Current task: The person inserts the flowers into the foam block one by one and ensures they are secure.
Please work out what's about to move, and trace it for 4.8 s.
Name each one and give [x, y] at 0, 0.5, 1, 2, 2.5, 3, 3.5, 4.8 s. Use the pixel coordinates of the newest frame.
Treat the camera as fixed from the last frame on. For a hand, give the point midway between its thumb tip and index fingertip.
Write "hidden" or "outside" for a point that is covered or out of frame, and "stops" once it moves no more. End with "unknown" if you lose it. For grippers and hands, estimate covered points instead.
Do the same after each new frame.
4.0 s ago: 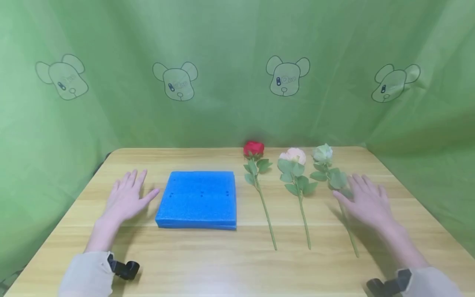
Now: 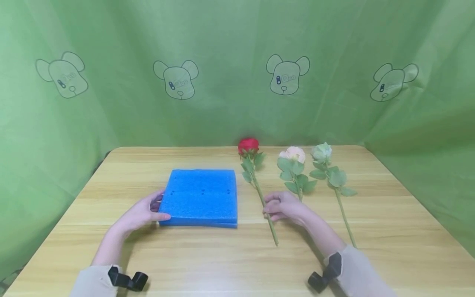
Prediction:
red rose: [255, 181] [257, 165] [253, 135] [208, 112] [189, 106] [175, 117] [169, 123] [161, 130]
right hand: [276, 203] [275, 196] [265, 177] [222, 169] [200, 163] [187, 166] [183, 168] [181, 171]

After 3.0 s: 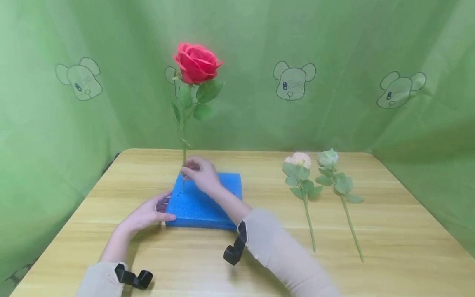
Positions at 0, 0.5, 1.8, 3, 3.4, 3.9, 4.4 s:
red rose: [184, 120] [178, 126] [170, 132] [169, 139] stops
right hand: [194, 167] [191, 170] [188, 173] [189, 178] [189, 178] [195, 179] [212, 177]

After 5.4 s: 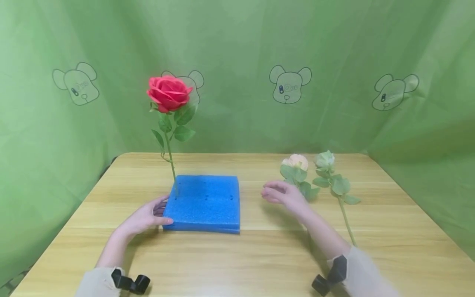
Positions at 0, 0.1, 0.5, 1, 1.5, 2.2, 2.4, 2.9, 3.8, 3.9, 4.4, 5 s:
pale pink rose: [301, 188] [301, 188] [301, 188] [301, 188] [301, 188] [303, 197] [305, 196] [303, 196] [294, 179] [293, 178] [284, 165] [262, 153]
right hand: [275, 187] [280, 188] [310, 191] [324, 197] [317, 202] [314, 208] [315, 207] [313, 209] [307, 203] [306, 203] [297, 194] [276, 184]

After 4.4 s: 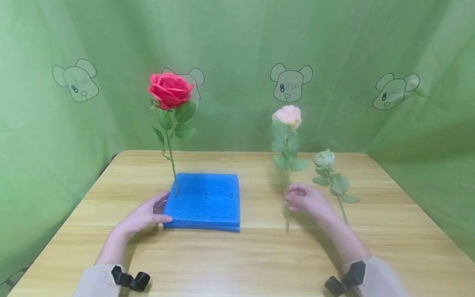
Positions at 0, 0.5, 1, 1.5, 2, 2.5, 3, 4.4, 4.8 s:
pale pink rose: [287, 163] [265, 151] [245, 142] [229, 130] [216, 134] [212, 137] [205, 142] [204, 151] [204, 151]
right hand: [298, 193] [277, 183] [256, 178] [237, 170] [225, 171] [220, 170] [217, 173] [216, 181] [217, 181]

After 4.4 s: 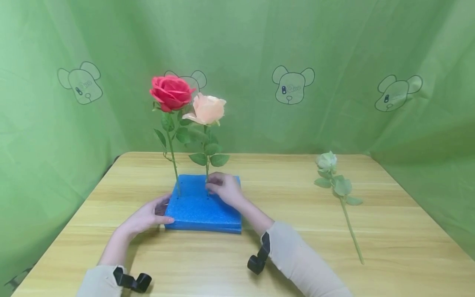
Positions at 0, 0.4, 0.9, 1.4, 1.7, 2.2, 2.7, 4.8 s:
right hand: [218, 183] [218, 183] [219, 183] [226, 181] [235, 178] [264, 180] [307, 183] unknown

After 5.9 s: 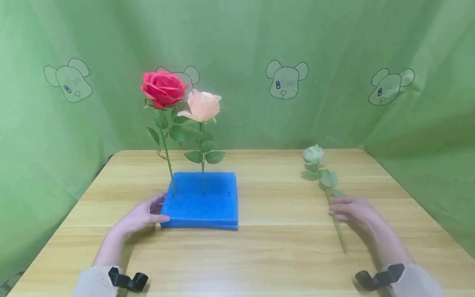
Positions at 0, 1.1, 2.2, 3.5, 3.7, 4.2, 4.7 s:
pale green rose: [327, 191] [320, 176] [309, 150] [261, 123] [258, 123] [250, 125] [245, 128]
right hand: [342, 203] [334, 196] [314, 183] [263, 159] [260, 159] [252, 158] [247, 161]

